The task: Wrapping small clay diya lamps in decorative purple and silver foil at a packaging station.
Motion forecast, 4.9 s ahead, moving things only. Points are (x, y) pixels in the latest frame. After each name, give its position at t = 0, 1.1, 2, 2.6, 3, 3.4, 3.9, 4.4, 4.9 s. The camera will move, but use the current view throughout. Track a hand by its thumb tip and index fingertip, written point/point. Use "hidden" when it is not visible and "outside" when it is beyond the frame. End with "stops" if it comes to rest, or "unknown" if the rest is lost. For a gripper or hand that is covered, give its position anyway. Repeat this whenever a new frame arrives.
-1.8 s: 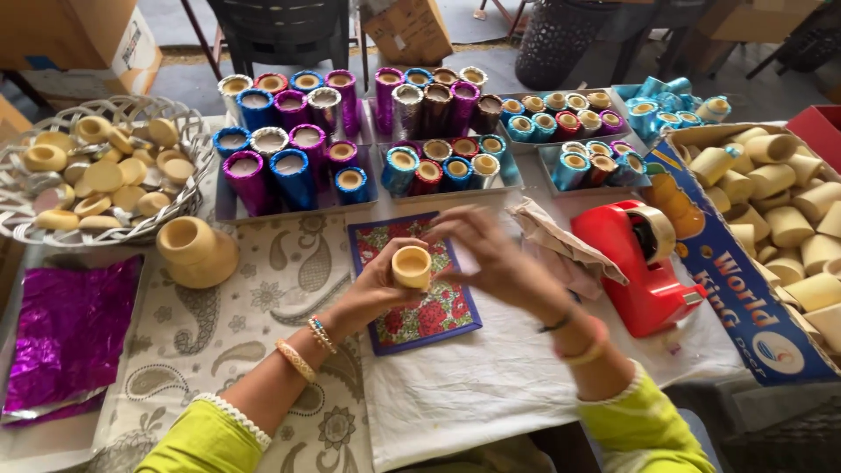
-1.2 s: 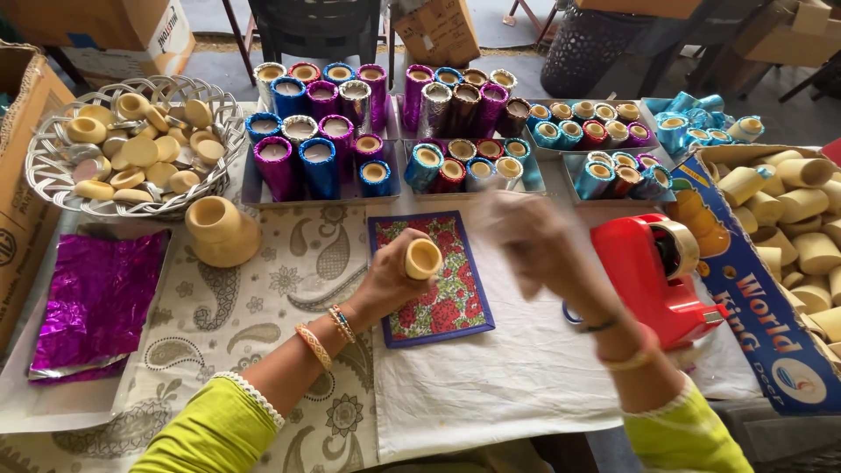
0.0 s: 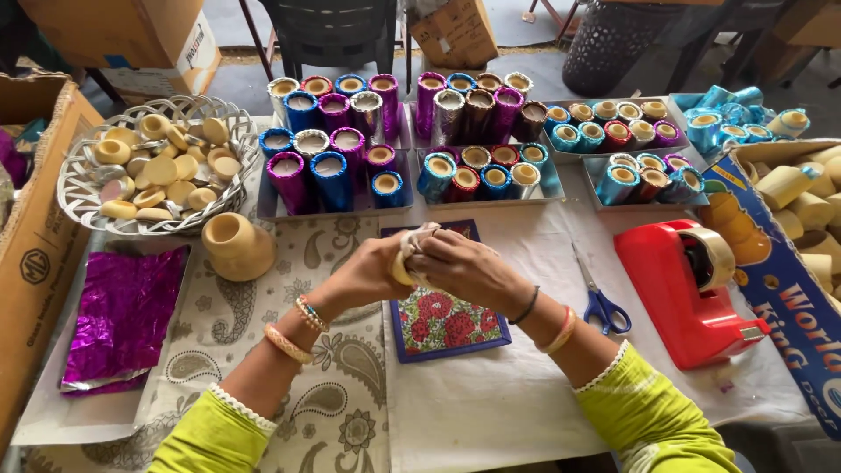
small cream clay diya cup: (403, 267) (384, 233) (430, 255) (431, 258) (429, 258) (427, 257) (476, 250) (503, 252) (503, 252)
pale pink wiping cloth: (419, 244) (460, 273) (468, 261) (476, 263) (441, 244) (550, 226) (590, 178) (565, 257) (554, 248)
left hand: (415, 291)/(430, 243) (406, 263)/(397, 218) (447, 279)/(429, 236) (443, 279)/(428, 232) (434, 280)/(428, 217) (443, 280)/(437, 221) (490, 270)/(496, 225) (423, 263)/(420, 252) (128, 189)/(123, 182)
right hand: (425, 272)/(414, 264) (441, 245)/(432, 258) (446, 242)/(439, 208) (457, 234)/(443, 224) (436, 264)/(442, 225) (547, 232)/(523, 202) (585, 182)/(567, 169) (554, 242)/(539, 233) (540, 235)/(531, 226)

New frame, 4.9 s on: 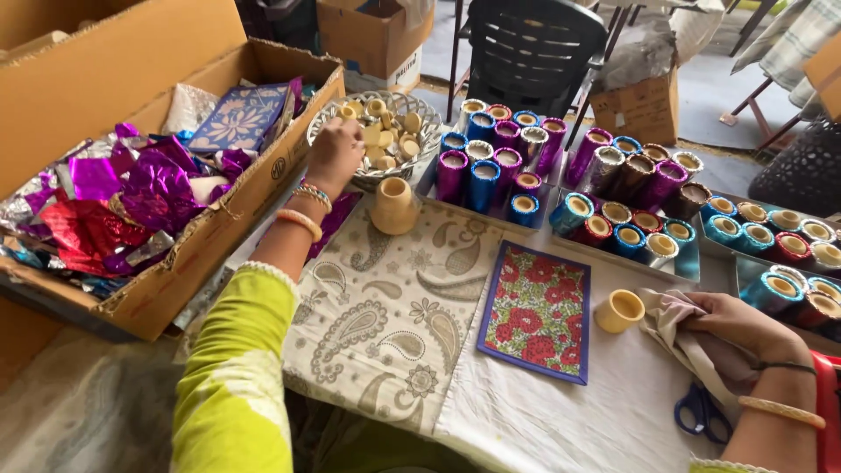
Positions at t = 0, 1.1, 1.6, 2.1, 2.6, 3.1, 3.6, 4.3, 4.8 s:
pale pink wiping cloth: (686, 335) (704, 316) (715, 323) outside (715, 243) (638, 268) (651, 280) outside outside
small clay ring lid: hidden hidden hidden (496, 171) (589, 239) hidden hidden (618, 302) (631, 317)
left hand: (359, 143)/(358, 138) (352, 152)/(345, 135) (372, 152)/(357, 142) (474, 163)/(490, 159) (580, 251)/(580, 233) (590, 279)/(593, 260) (583, 291)/(595, 269) (595, 322)/(612, 309) (605, 330)/(606, 305)
right hand: (674, 319)/(666, 308) (692, 299)/(686, 289) (698, 305)/(695, 281) (746, 266)/(756, 228) (577, 269)/(592, 238) (591, 277)/(594, 262) (596, 268)/(593, 255) (671, 308)/(671, 293) (623, 340)/(638, 321)

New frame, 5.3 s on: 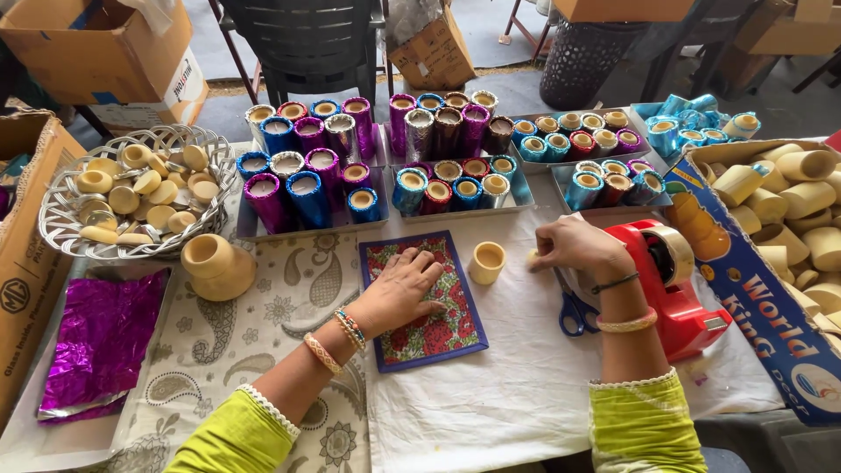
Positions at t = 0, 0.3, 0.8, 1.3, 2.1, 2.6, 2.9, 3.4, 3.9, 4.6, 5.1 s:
left hand: (444, 309)/(440, 270) (443, 313)/(442, 273) (442, 305)/(441, 273) (437, 273)/(430, 267) outside outside outside outside outside outside outside
right hand: (532, 267)/(547, 251) (534, 213)/(544, 209) (550, 193)/(555, 196) (451, 259)/(442, 260) (434, 254)/(424, 256) (439, 244)/(429, 245) (439, 246)/(430, 247) (441, 252)/(431, 251) (442, 256)/(433, 255) stops

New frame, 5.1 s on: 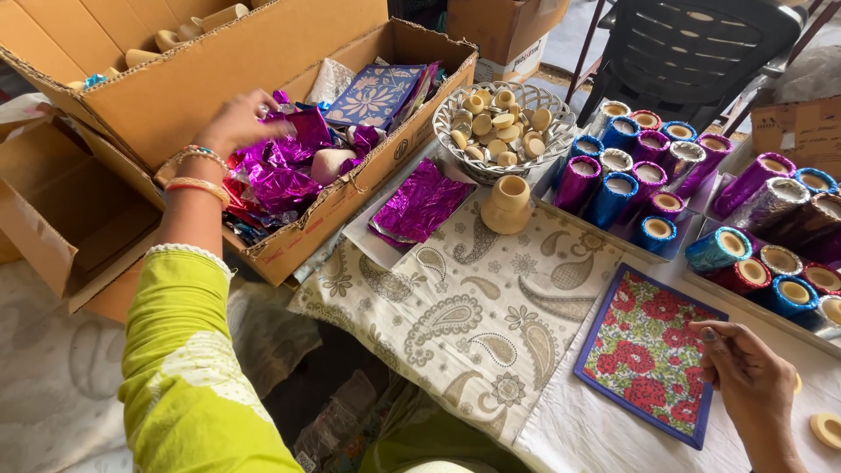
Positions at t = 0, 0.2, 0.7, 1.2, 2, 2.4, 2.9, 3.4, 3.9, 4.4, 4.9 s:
purple and silver foil sheet: (420, 202) (420, 202) (420, 202) (420, 202) (429, 205) (432, 193) (538, 252) (659, 319) (669, 345) (655, 339) (648, 333)
left hand: (289, 131)/(274, 108) (287, 163)/(289, 143) (298, 111)/(306, 107) (368, 131)/(379, 113) (426, 155)/(430, 153) (432, 148)/(429, 144) (561, 183)/(555, 178) (665, 393)/(664, 388) (636, 342)/(658, 295) (632, 310)/(641, 287) (617, 294)/(637, 291)
right hand: (707, 335)/(697, 326) (709, 335)/(700, 326) (703, 334)/(695, 325) (692, 336)/(685, 322) (694, 338)/(684, 326) (694, 342)/(686, 331) (705, 339)/(689, 328) (694, 347)/(732, 313) (719, 343)/(741, 316) (689, 350)/(699, 342) (625, 378)/(650, 329)

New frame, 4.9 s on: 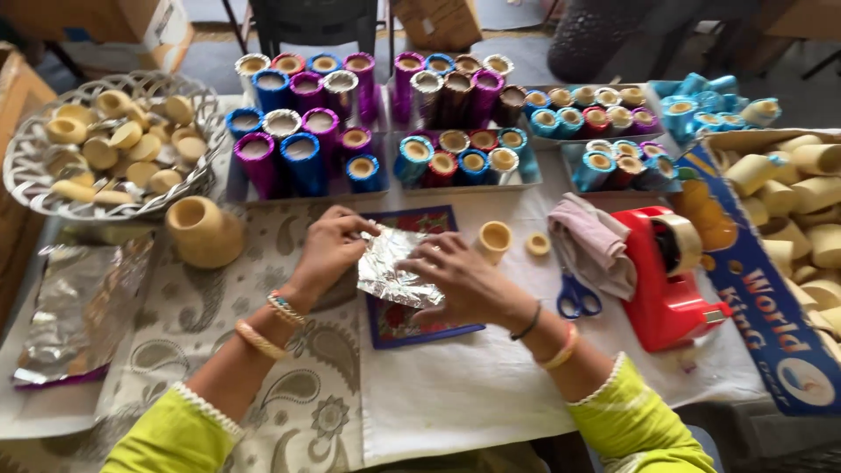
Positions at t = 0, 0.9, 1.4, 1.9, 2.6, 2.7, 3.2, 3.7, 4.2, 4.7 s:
small cream clay diya cup: (493, 242) (493, 240) (492, 239) (469, 214) (410, 260) (409, 262) (417, 261) (422, 264) (418, 265) (424, 262)
purple and silver foil sheet: (401, 267) (424, 251) (421, 245) (420, 261) (413, 274) (412, 274) (411, 263) (412, 260) (415, 264) (423, 265)
left hand: (366, 244)/(377, 231) (382, 240)/(382, 210) (379, 244)/(388, 229) (375, 274)/(381, 264) (389, 301)/(391, 283) (394, 299)/(396, 280) (406, 286)/(395, 269) (395, 273)/(401, 249) (413, 279)/(407, 261) (415, 270)/(406, 261)
right hand: (408, 320)/(397, 267) (465, 221)/(466, 197) (488, 265)/(474, 215) (466, 229)/(485, 194) (413, 283)/(419, 248) (411, 284)/(421, 253) (419, 289)/(419, 251) (430, 290)/(419, 263) (432, 272)/(438, 261) (445, 264)/(449, 258)

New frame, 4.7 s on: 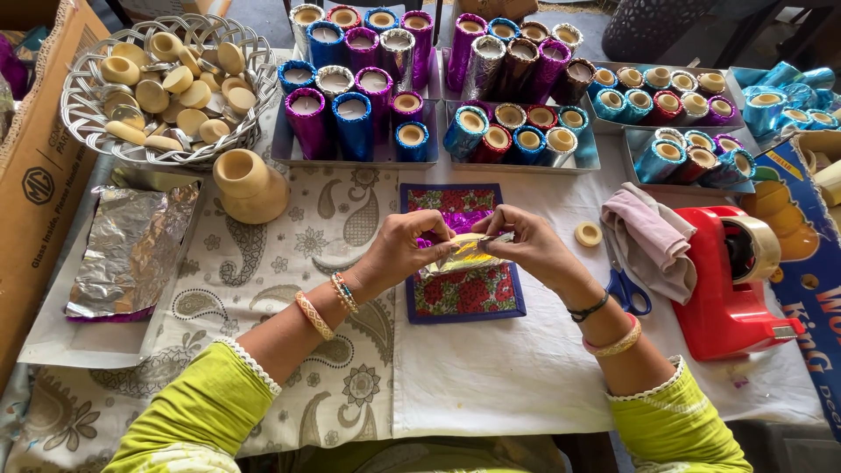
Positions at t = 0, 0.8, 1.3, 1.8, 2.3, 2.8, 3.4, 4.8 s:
small cream clay diya cup: (465, 242) (466, 245) (467, 246) (465, 244) (476, 246) (474, 251) (487, 258) (482, 259)
purple and silver foil sheet: (460, 244) (462, 245) (462, 246) (457, 245) (469, 241) (472, 247) (474, 244) (485, 261)
left hand: (453, 249)/(445, 239) (456, 252)/(449, 244) (457, 269)/(450, 242) (428, 229)/(427, 222) (456, 267)/(473, 246) (459, 270)/(471, 246) (462, 274)/(475, 256) (462, 278)/(471, 262)
right hand: (483, 246)/(488, 240) (484, 240)/(493, 241) (483, 242)/(493, 240) (482, 243)/(493, 241) (485, 240)/(495, 240) (487, 238)/(491, 238) (485, 220)/(486, 202) (482, 261)/(482, 252)

